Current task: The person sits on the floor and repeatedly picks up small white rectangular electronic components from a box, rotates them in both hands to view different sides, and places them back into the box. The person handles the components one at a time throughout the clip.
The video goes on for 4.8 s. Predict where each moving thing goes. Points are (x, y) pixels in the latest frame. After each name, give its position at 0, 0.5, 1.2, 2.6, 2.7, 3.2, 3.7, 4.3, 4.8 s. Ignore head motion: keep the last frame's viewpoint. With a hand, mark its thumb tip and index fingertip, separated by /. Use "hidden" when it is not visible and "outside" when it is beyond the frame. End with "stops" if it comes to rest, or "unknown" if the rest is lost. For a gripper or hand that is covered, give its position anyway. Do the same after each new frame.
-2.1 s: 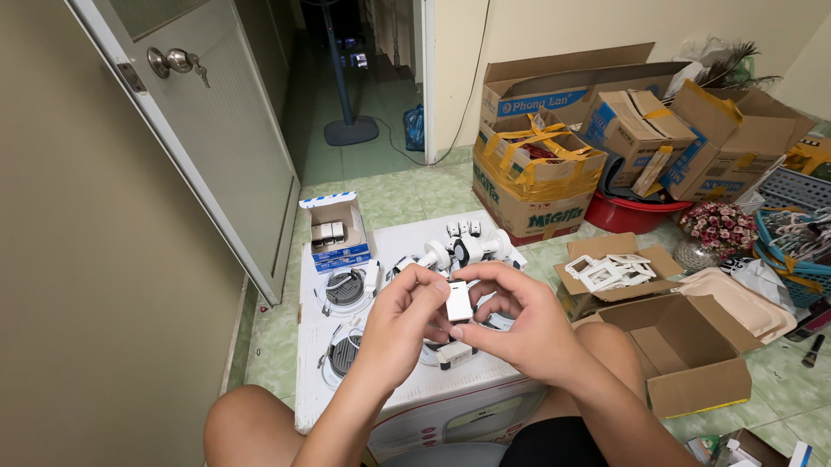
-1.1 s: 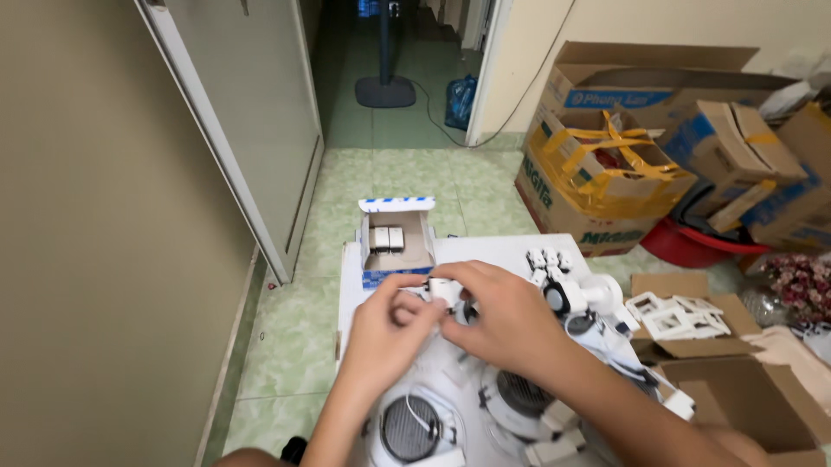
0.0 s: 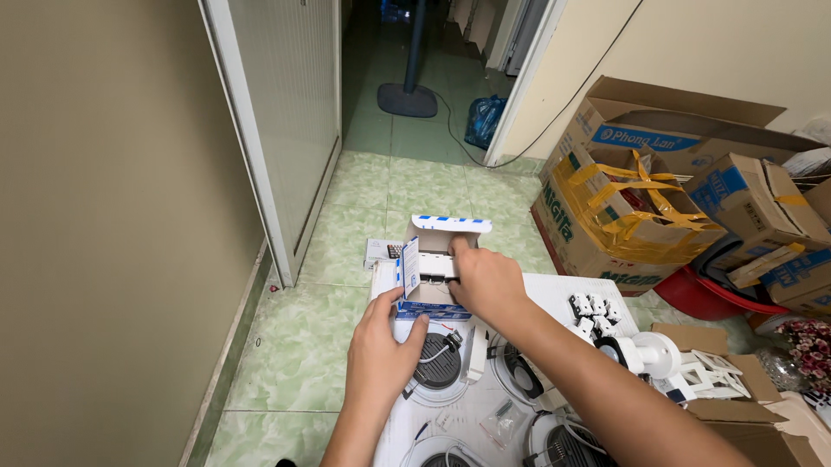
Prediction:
small white and black switch module: hidden hidden (584, 304) outside outside outside outside outside outside
left hand: (422, 317)/(403, 291) (421, 319)/(401, 292) (409, 327)/(380, 295) outside outside outside outside outside outside
right hand: (454, 286)/(463, 259) (455, 283)/(467, 264) (594, 317)/(565, 298) outside outside outside outside outside outside

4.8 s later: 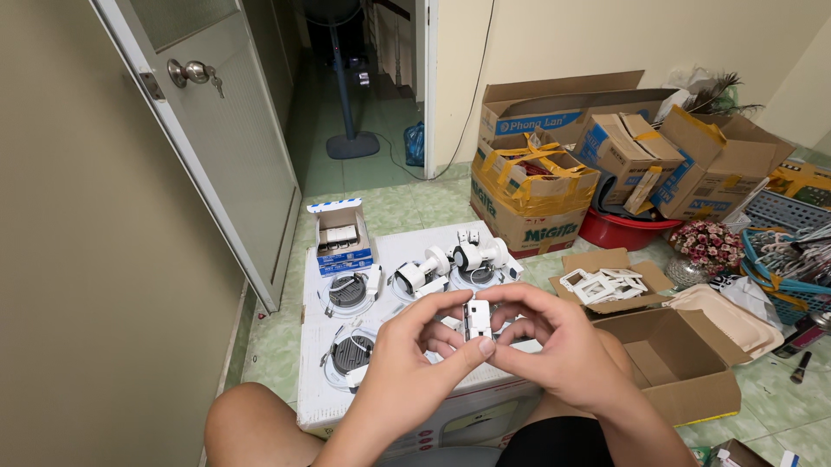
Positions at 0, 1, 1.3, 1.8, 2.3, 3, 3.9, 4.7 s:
left hand: (488, 345)/(475, 298) (484, 328)/(474, 283) (480, 327)/(474, 284) (491, 339)/(482, 289) (487, 332)/(480, 284) (492, 332)/(475, 296) (467, 320)/(467, 295) (475, 324)/(469, 295)
right hand: (484, 345)/(477, 298) (486, 332)/(481, 292) (502, 321)/(483, 288) (491, 329)/(483, 295) (486, 337)/(478, 283) (478, 339)/(472, 294) stops

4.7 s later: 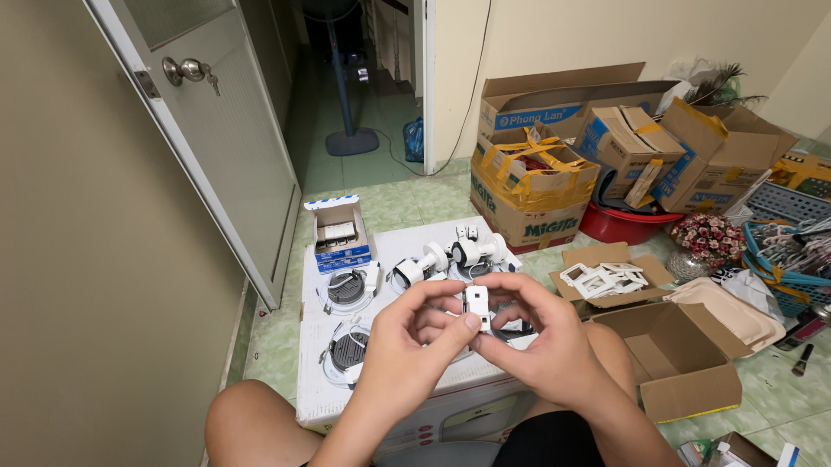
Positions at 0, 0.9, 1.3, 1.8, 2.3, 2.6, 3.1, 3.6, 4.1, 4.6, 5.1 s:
small white and black switch module: (476, 309) (478, 309) (480, 311) (482, 307) (482, 309) (478, 314) (477, 319) (479, 315) (477, 319) (457, 290) (391, 241)
left hand: (473, 321)/(468, 292) (469, 323)/(466, 293) (468, 320)/(467, 292) (460, 318)/(463, 297) (464, 311)/(465, 301) (462, 304)/(466, 301) (463, 301)/(463, 299) (470, 324)/(463, 296) (461, 299)/(461, 292) (454, 308)/(439, 267) (390, 253)/(382, 227)
right hand: (476, 334)/(476, 283) (470, 337)/(471, 284) (470, 342)/(476, 288) (474, 338)/(483, 287) (477, 337)/(479, 282) (480, 342)/(476, 288) (479, 344)/(474, 293) (478, 343)/(476, 290) (478, 345)/(474, 295) (456, 314)/(457, 270) (396, 257)/(383, 228)

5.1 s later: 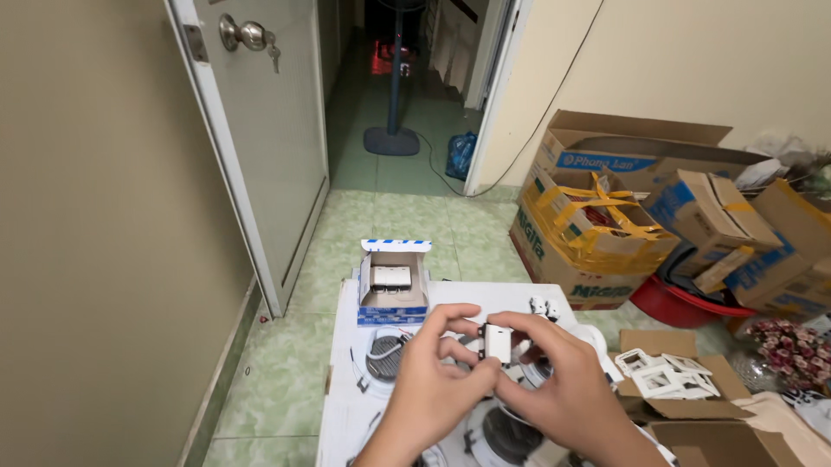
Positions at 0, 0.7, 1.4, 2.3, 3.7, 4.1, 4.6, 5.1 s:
small white and black switch module: (496, 344) (417, 272) (408, 270) stops
small white and black switch module: hidden hidden hidden (532, 307) (553, 443) outside outside outside
left hand: (493, 363)/(481, 314) (380, 315)/(373, 289) (379, 317)/(367, 292) (372, 308)/(364, 308) outside/(559, 420) outside outside outside
right hand: (500, 370)/(489, 323) (419, 289)/(419, 264) (404, 261)/(404, 260) (532, 315)/(516, 311) (557, 410)/(514, 439) outside/(586, 445) outside/(612, 463) outside/(626, 456)

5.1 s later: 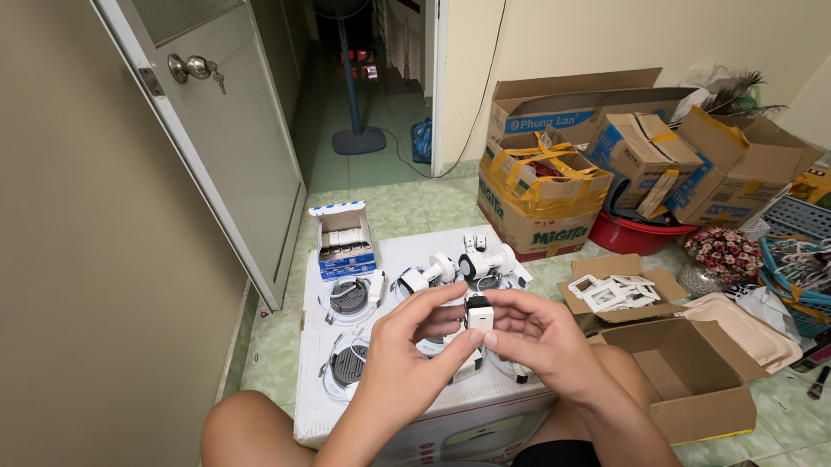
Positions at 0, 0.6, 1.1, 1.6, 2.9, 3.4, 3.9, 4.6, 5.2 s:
left hand: (476, 335)/(467, 289) (474, 339)/(468, 295) (474, 344)/(473, 301) (485, 344)/(472, 297) (481, 340)/(471, 297) (482, 341)/(477, 300) (487, 349)/(477, 305) (480, 343)/(475, 300) (486, 347)/(475, 302)
right hand: (487, 341)/(481, 298) (493, 337)/(478, 307) (491, 330)/(477, 324) (484, 345)/(475, 300) (484, 347)/(480, 304) (496, 330)/(476, 304) (489, 338)/(474, 310) (482, 355)/(480, 295) (479, 348)/(480, 302)

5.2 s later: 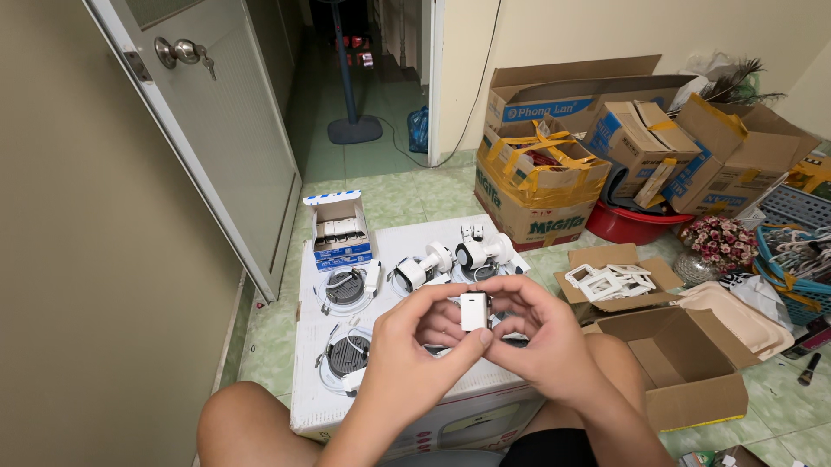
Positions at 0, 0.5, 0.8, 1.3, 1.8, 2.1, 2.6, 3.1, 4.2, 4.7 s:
left hand: (484, 337)/(474, 292) (471, 325)/(463, 294) (468, 326)/(461, 293) (462, 323)/(456, 300) (477, 334)/(459, 301) (470, 330)/(460, 302) (479, 332)/(458, 305) (462, 319)/(454, 305) (457, 326)/(465, 315) (459, 302)/(461, 322)

